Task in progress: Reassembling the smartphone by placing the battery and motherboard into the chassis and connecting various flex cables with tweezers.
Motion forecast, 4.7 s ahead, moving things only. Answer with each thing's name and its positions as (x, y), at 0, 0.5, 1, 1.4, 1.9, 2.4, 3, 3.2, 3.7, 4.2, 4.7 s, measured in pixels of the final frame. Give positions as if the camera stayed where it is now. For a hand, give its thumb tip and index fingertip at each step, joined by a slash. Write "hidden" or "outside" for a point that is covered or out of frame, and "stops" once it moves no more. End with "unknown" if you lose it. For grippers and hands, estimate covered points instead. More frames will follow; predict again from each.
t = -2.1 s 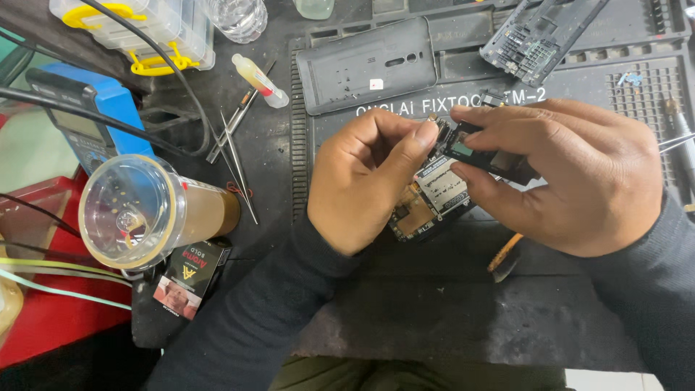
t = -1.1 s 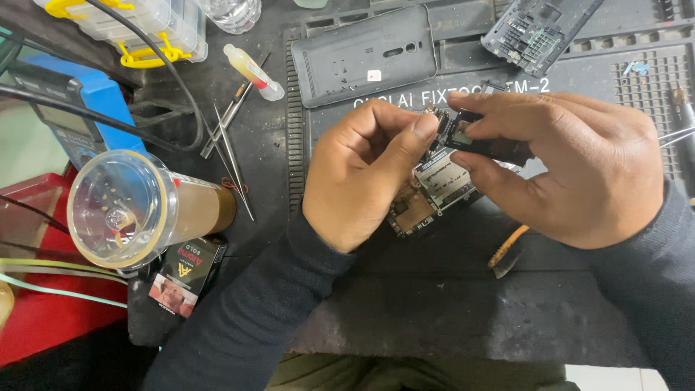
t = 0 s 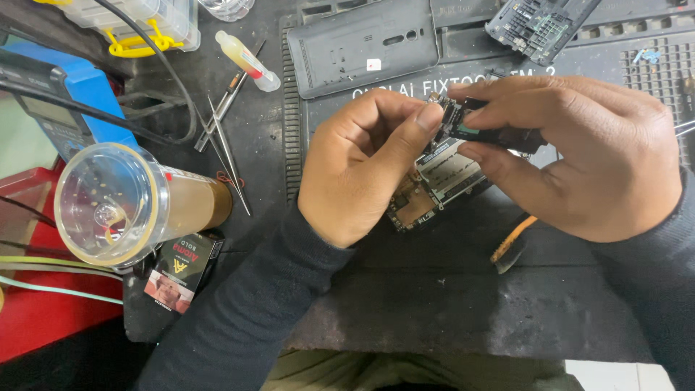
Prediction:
black SIM flex board with small circuit board attached: (489, 130) (490, 128) (490, 133) (489, 134) (490, 135) (490, 134) (503, 123) (509, 124) (511, 126) (505, 126) (468, 96)
left hand: (435, 124)/(434, 131) (434, 123)/(436, 131) (428, 120)/(431, 135) (432, 120)/(431, 135) (432, 123)/(432, 137) (435, 124)/(435, 138) (450, 138)/(445, 144) (457, 150)/(453, 144) (453, 143)/(453, 133) (450, 133)/(445, 146) (417, 122)/(414, 127)
right hand: (463, 155)/(480, 127) (461, 144)/(483, 115) (463, 154)/(483, 117) (459, 152)/(484, 118) (460, 154)/(482, 117) (461, 150)/(478, 115) (481, 141)/(501, 97) (482, 134)/(494, 112) (476, 130)/(506, 112) (478, 132)/(484, 96) (519, 110)/(543, 71)

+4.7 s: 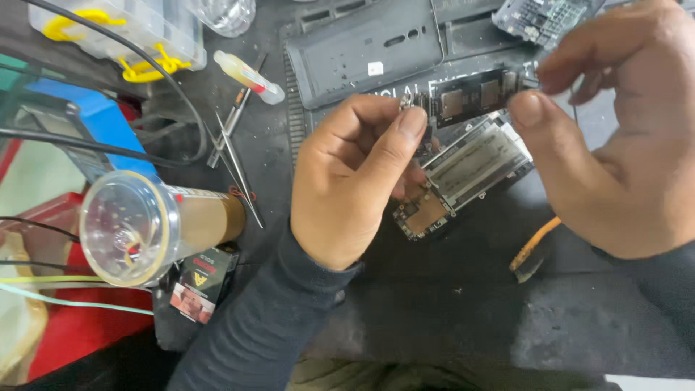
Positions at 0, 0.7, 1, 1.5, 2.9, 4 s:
black SIM flex board with small circuit board attached: (469, 97) (464, 96) (463, 126) (447, 135) (441, 95) (465, 86)
left hand: (413, 130)/(414, 134) (415, 166)/(427, 163) (470, 214)/(446, 214) (479, 209)/(475, 210) (477, 182)/(445, 176) (480, 176)/(452, 181)
right hand: (526, 109)/(555, 62) (467, 166)/(457, 190) (487, 189)/(487, 216) (489, 203)/(479, 208) (516, 185)/(523, 192) (527, 188)/(518, 197)

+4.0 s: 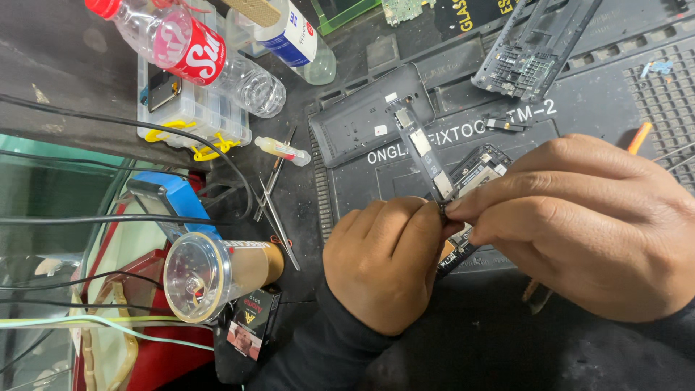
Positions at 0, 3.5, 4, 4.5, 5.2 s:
black SIM flex board with small circuit board attached: (426, 156) (451, 199) (459, 223) (441, 200) (432, 167)
left hand: (452, 222)/(434, 227) (418, 228)/(412, 260) (418, 238)/(413, 269) (405, 231)/(400, 266) (439, 237)/(434, 235)
right hand: (477, 233)/(476, 240) (688, 384)/outside (467, 258)/(443, 190) (518, 216)/(489, 159) (468, 247)/(497, 249)

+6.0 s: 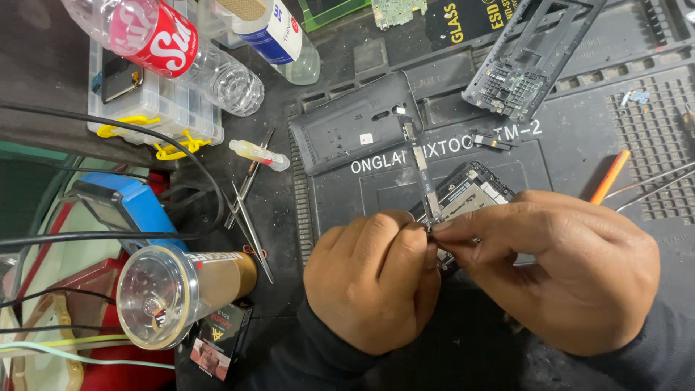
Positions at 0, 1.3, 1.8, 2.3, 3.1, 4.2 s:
left hand: (429, 247)/(414, 256) (427, 238)/(417, 234) (425, 240)/(417, 234) (424, 239)/(416, 238) (398, 222)/(410, 251) (418, 223)/(416, 241)
right hand: (453, 247)/(486, 254) (445, 225)/(467, 237) (441, 232)/(475, 238) (440, 230)/(467, 234) (443, 220)/(443, 239) (435, 230)/(446, 236)

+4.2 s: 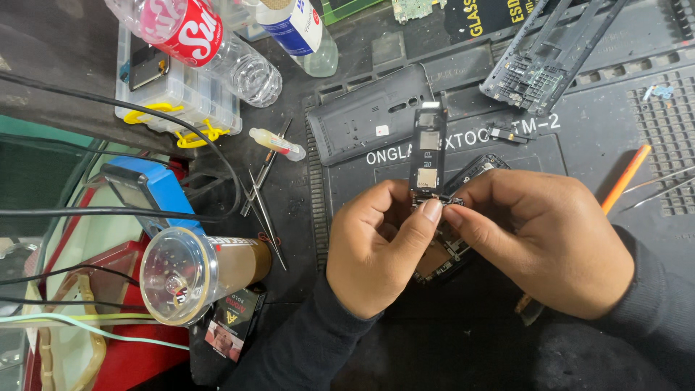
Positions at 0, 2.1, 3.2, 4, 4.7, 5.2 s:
black SIM flex board with small circuit board attached: (429, 160) (480, 187) (476, 218) (483, 222) (478, 213) (478, 212)
left hand: (436, 210)/(432, 228) outside (422, 273)/(402, 215) (425, 270)/(411, 220) (406, 266)/(408, 240) (398, 250)/(408, 241)
right hand: (451, 219)/(461, 226) (520, 145)/(503, 142) (466, 236)/(457, 219) (466, 256)/(454, 223) (478, 266)/(449, 235) (477, 262)/(452, 234)

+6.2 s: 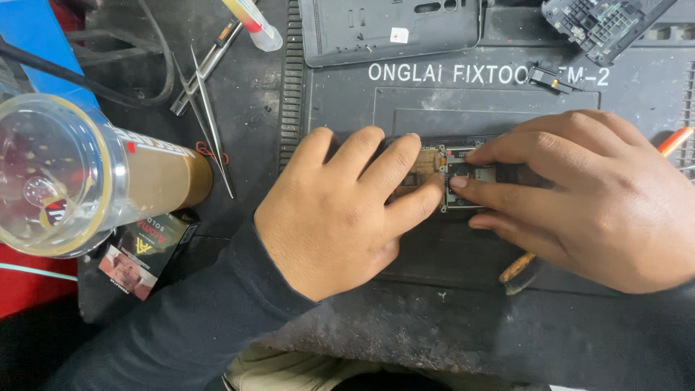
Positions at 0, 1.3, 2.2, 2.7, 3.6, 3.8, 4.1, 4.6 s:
left hand: (391, 212)/(424, 191) (406, 215)/(433, 193) (411, 215)/(437, 188) (409, 220)/(448, 187) (411, 228)/(442, 173) (408, 223)/(418, 180) (422, 220)/(418, 177) (415, 216)/(433, 187)
right hand: (484, 230)/(464, 195) (482, 233)/(477, 199) (484, 240)/(472, 193) (502, 211)/(478, 182) (517, 211)/(495, 137) (518, 211)/(491, 168) (520, 212)/(494, 184) (512, 208)/(495, 192)

